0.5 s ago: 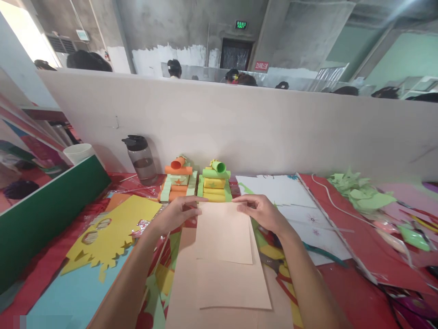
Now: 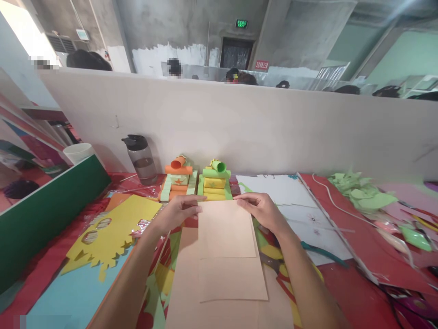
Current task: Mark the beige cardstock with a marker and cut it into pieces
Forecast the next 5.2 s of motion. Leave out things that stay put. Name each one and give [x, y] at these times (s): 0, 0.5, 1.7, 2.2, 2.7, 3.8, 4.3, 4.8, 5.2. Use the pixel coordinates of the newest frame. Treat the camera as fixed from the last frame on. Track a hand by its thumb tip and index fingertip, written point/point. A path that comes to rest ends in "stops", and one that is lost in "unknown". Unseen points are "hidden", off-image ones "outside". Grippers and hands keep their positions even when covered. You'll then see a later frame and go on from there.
small beige cardstock square: [226, 228] [225, 231] [218, 229] [219, 229] [219, 232] [215, 225] stops
larger beige cardstock rectangle: [231, 259] [230, 261] [223, 259] [223, 259] [223, 261] [229, 248] [232, 244] [232, 247] [230, 249]
left hand: [203, 208]/[207, 198] [206, 209]/[209, 202] [201, 205]/[204, 199] [203, 205]/[206, 201] [206, 210]/[209, 210] [206, 205]/[208, 198] [206, 204]/[208, 191] stops
right hand: [237, 200]/[234, 201] [235, 200]/[230, 201] [236, 207]/[231, 197] [236, 207]/[230, 197] [228, 210]/[222, 204] [231, 204]/[226, 198] stops

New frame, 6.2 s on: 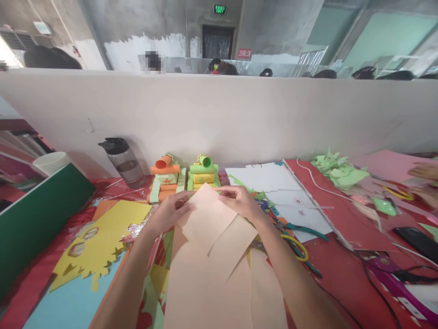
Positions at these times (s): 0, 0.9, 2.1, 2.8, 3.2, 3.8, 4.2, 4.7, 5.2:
small beige cardstock square: [207, 218] [203, 216] [202, 211] [201, 208] [200, 209] [202, 206] stops
larger beige cardstock rectangle: [222, 237] [219, 235] [215, 224] [214, 219] stops
left hand: [196, 204]/[198, 193] [194, 203]/[193, 198] [191, 197]/[190, 185] [189, 196]/[187, 189] [186, 195]/[185, 192] [182, 193]/[184, 185] stops
right hand: [218, 197]/[213, 189] [219, 199]/[214, 191] [224, 195]/[218, 191] [229, 199]/[222, 193] [227, 200]/[222, 195] [228, 196]/[221, 192] [227, 196]/[221, 191] [226, 193]/[220, 190] [225, 193]/[220, 190]

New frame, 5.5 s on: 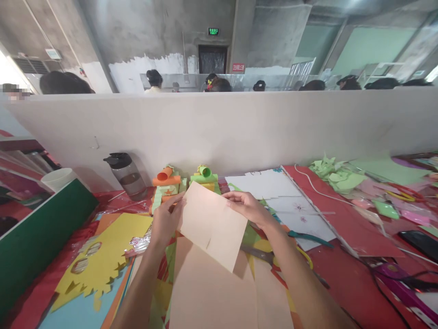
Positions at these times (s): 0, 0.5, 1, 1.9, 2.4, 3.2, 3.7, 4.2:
small beige cardstock square: [202, 215] [201, 215] [203, 216] [185, 215] [207, 266] [208, 266] [205, 247] [204, 248]
larger beige cardstock rectangle: [215, 228] [216, 230] [217, 230] [221, 239] [231, 276] [225, 269] [226, 253] [229, 254]
left hand: [184, 200]/[183, 194] [185, 200]/[185, 194] [190, 203]/[190, 194] [169, 200]/[173, 193] [206, 233]/[209, 231] [214, 235]/[206, 233] [199, 225]/[203, 220] [195, 216]/[195, 213]
right hand: [226, 202]/[221, 199] [226, 203]/[220, 199] [224, 204]/[219, 198] [229, 209]/[223, 203] [215, 238]/[211, 236] [214, 231]/[213, 229] [218, 217]/[217, 217] [221, 219]/[220, 218]

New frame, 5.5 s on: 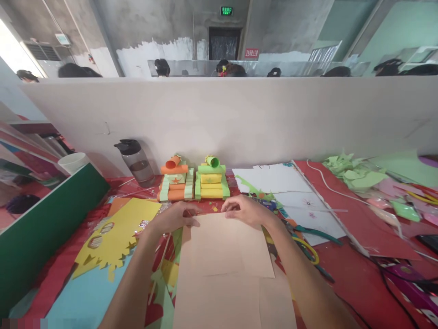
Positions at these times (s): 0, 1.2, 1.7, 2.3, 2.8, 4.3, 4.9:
small beige cardstock square: [217, 244] [220, 240] [218, 240] [214, 240] [213, 238] [217, 234] [216, 232]
larger beige cardstock rectangle: [233, 246] [236, 243] [233, 243] [229, 244] [229, 241] [235, 239] [232, 237]
left hand: [201, 223]/[203, 217] [198, 216]/[206, 211] [204, 217]/[212, 209] [200, 214]/[207, 211] [201, 214]/[207, 212] [200, 217]/[207, 203] [202, 208]/[209, 203]
right hand: [224, 215]/[223, 213] [224, 210]/[221, 212] [223, 210]/[219, 212] [229, 216]/[220, 210] [230, 213]/[222, 209] [231, 208]/[228, 207] [230, 207]/[227, 207]

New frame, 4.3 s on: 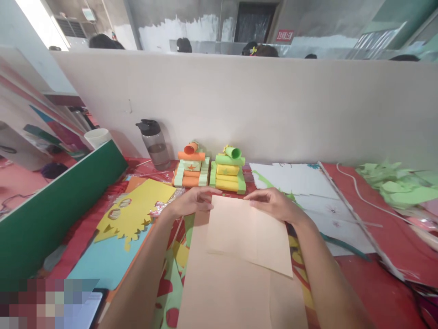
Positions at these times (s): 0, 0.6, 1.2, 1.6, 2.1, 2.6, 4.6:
small beige cardstock square: [231, 227] [230, 224] [224, 227] [222, 232] [221, 237] [225, 241] hidden
larger beige cardstock rectangle: [250, 235] [246, 232] [241, 233] [239, 238] [237, 240] [240, 242] [227, 164]
left hand: [215, 207]/[222, 194] [219, 198]/[225, 194] [218, 200]/[223, 197] [224, 206]/[230, 209] [221, 210]/[226, 209] [224, 216]/[219, 218] [224, 180]/[219, 193]
right hand: [248, 203]/[244, 201] [247, 202]/[243, 201] [245, 203]/[240, 201] [238, 205]/[234, 204] [238, 207]/[234, 208] [243, 206]/[238, 205] [259, 181]/[247, 176]

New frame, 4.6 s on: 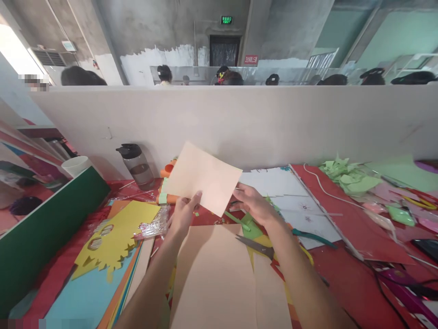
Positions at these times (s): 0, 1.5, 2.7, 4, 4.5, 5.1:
larger beige cardstock rectangle: [203, 178] [262, 164] [218, 266] [232, 231] [221, 206] [271, 153]
scissors with red and yellow handles: [269, 251] [277, 256] hidden hidden hidden [218, 204]
left hand: [203, 193]/[200, 206] [264, 252]/[267, 248] [217, 219]/[211, 218] unknown
right hand: [231, 191]/[223, 186] [279, 176]/[273, 168] [241, 238]/[232, 232] [243, 213]/[235, 206] [237, 203]/[234, 206] [275, 170]/[280, 162]

